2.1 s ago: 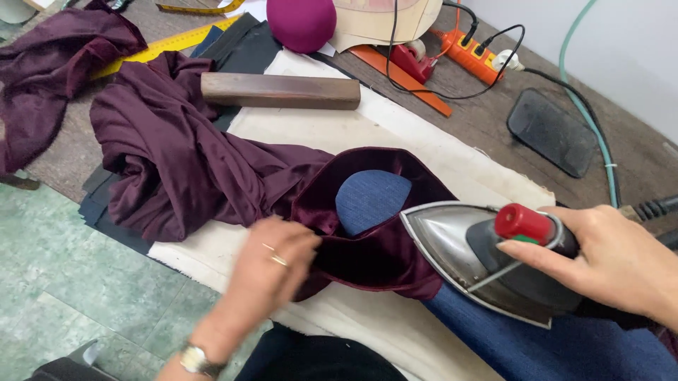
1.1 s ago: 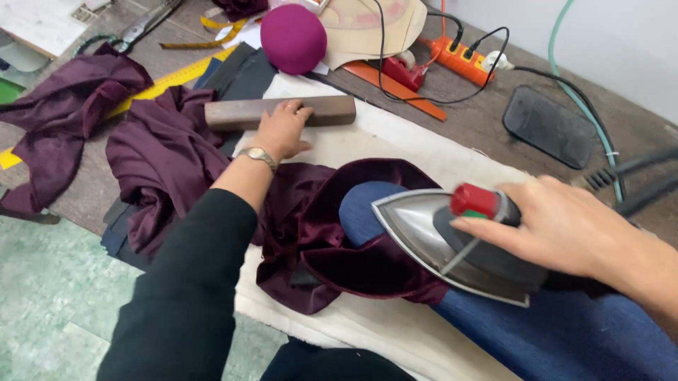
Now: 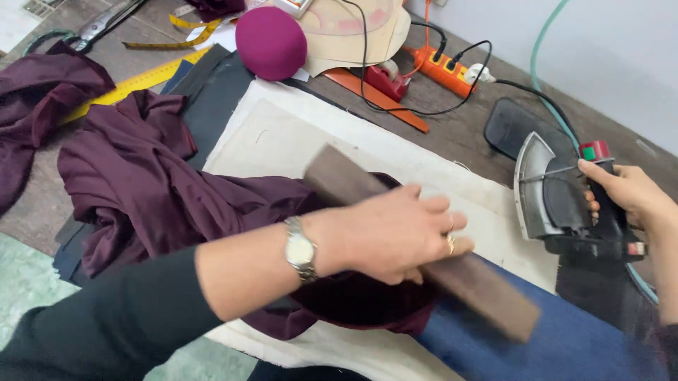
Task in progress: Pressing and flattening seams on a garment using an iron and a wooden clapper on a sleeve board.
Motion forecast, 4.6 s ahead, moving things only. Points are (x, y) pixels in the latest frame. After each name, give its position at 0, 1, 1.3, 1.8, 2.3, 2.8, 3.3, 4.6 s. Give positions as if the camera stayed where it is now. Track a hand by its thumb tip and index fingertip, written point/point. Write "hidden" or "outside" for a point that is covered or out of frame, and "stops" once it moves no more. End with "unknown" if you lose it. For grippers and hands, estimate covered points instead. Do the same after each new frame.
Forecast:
steam iron: (572, 198) (535, 181) stops
wooden clapper: (424, 243) (291, 134) (289, 140) stops
burgundy velvet garment: (244, 212) (244, 212) (244, 212) (248, 236) (251, 250) (240, 243) (232, 238) (128, 238)
blue sleeve board: (503, 323) (503, 323) (503, 323) (503, 323) (503, 323) (503, 323) (503, 323) (396, 213)
left hand: (418, 283)/(460, 246) (299, 144)/(316, 122) (322, 190)/(321, 179) (319, 247)/(316, 253) (343, 296)/(302, 283) (307, 254)/(294, 270) (396, 197)/(392, 219) outside
right hand: (578, 161)/(587, 184) (565, 213)/(556, 202) (514, 230)/(502, 223) (455, 239)/(443, 232) (481, 264)/(467, 261) (466, 264)/(451, 263) outside (437, 268)/(411, 250)

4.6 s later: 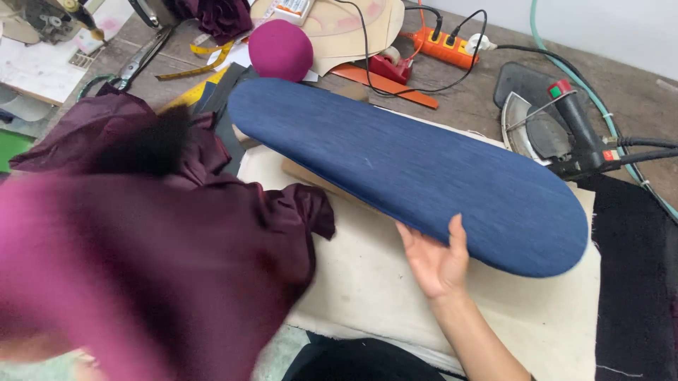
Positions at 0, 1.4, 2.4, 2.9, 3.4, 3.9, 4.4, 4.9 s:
burgundy velvet garment: (180, 243) (314, 244) (452, 296) (413, 301) (411, 289) (389, 268) (381, 259) (373, 256)
left hand: (56, 232)/(45, 226) (470, 325)/(461, 326) outside/(645, 375) outside/(612, 355) (537, 355)/(540, 353) (505, 333)/(474, 322) (507, 301)/(508, 298) (494, 289)/(493, 290)
right hand: (458, 213)/(433, 205) (484, 347)/(468, 323) outside outside outside (627, 265)/(642, 275) (583, 264)/(589, 267) (579, 222)/(587, 233)

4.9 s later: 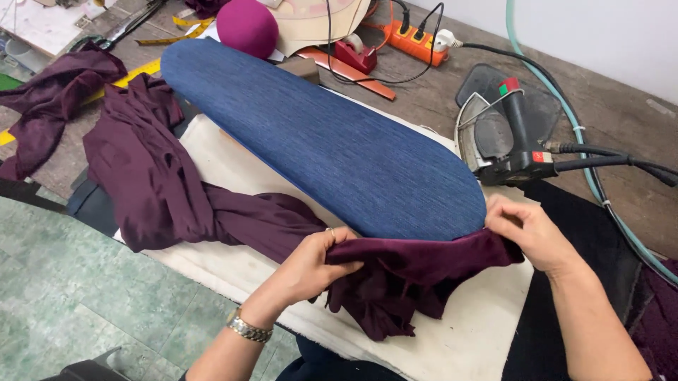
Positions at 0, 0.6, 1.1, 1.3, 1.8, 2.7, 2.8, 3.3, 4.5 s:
burgundy velvet garment: (281, 225) (262, 226) (268, 231) (267, 229) (259, 228) (259, 225) (258, 223) (276, 235) (256, 221)
blue sleeve board: (328, 143) (325, 168) stops
left hand: (360, 263)/(356, 262) (323, 278)/(325, 270) (317, 357)/(341, 325) (301, 338)/(316, 347) (338, 291)/(333, 289) (361, 270)/(346, 267) (363, 269)/(345, 262) outside/(364, 372) (350, 287)/(340, 278)
right hand: (484, 218)/(491, 231) (444, 263)/(452, 254) (471, 253)/(468, 247) (460, 302)/(457, 295) (455, 283)/(457, 277) (464, 268)/(458, 261) (467, 261)/(461, 255) (479, 345)/(483, 339) (459, 319)/(466, 313)

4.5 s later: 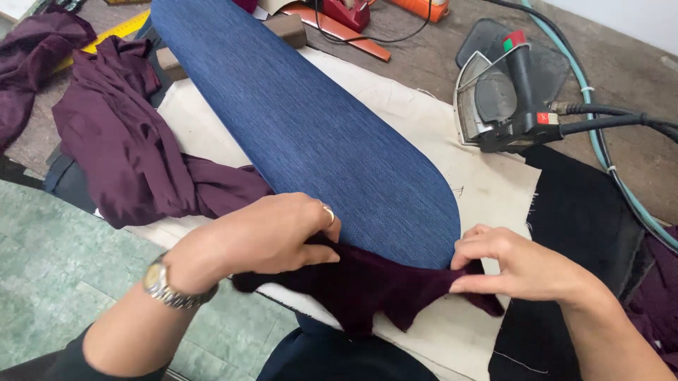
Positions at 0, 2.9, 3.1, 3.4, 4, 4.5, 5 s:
burgundy velvet garment: (233, 190) hidden (242, 201) (251, 210) (214, 182) stops
blue sleeve board: (310, 132) (327, 97) (315, 120) (316, 63) (279, 40) (337, 115) (279, 88)
left hand: (336, 258)/(326, 249) (326, 82)/(327, 79) (298, 100)/(315, 92) (289, 90)/(296, 70) outside (263, 63)/(269, 75) (237, 75)/(239, 101)

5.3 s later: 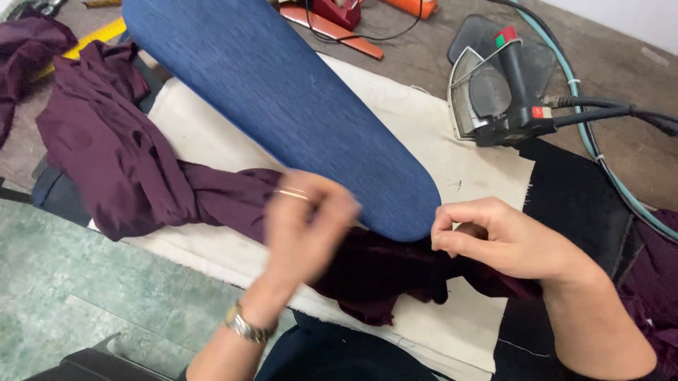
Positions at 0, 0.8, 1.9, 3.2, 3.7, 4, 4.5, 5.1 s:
burgundy velvet garment: (249, 206) (280, 247) (282, 240) (285, 202) (285, 204) (259, 186) (259, 194) (259, 194)
left hand: (337, 198)/(336, 194) (312, 221)/(300, 211) (327, 211)/(305, 211) (339, 166)/(339, 158) (341, 172)/(341, 146) (351, 177)/(358, 176) (378, 254)/(399, 194) (374, 248)/(393, 196)
right hand: (435, 239)/(442, 256) (429, 253)/(430, 254) (448, 222)/(445, 220) (440, 205)/(437, 202) (438, 206)/(438, 201) (440, 206)/(432, 185) (448, 201)/(433, 189) (450, 251)/(441, 220)

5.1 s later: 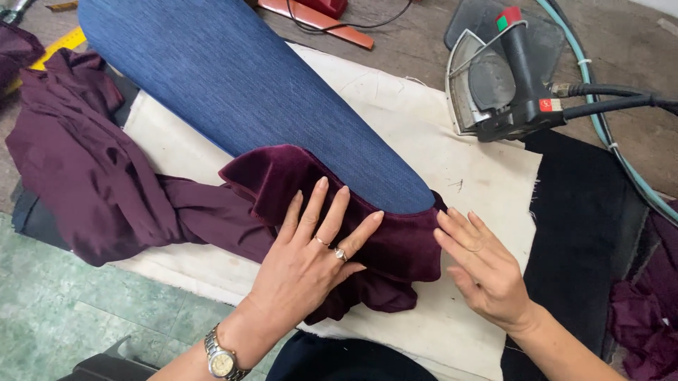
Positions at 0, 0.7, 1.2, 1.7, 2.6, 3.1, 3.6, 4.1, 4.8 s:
steam iron: (499, 83) (499, 83) (499, 83) (499, 83) (499, 83) (499, 83) (499, 83) (499, 83) (523, 104)
burgundy velvet garment: (238, 217) (238, 217) (238, 217) (245, 220) (248, 220) (218, 210) (228, 215) stops
left hand: (366, 266)/(382, 213) (342, 244)/(345, 210) (225, 207)/(205, 187) (233, 185)/(232, 178) (300, 156)/(289, 146) (319, 188)/(321, 180) (306, 218)/(340, 187) (342, 256)/(382, 212) (352, 258)/(383, 212)
right hand: (448, 268)/(437, 235) (352, 263)/(343, 204) (329, 249)/(326, 189) (331, 250)/(327, 191) (330, 259)/(332, 194) (331, 260)/(326, 202) (430, 275)/(419, 239) (533, 82)/(555, 58) (526, 44)/(531, 81)

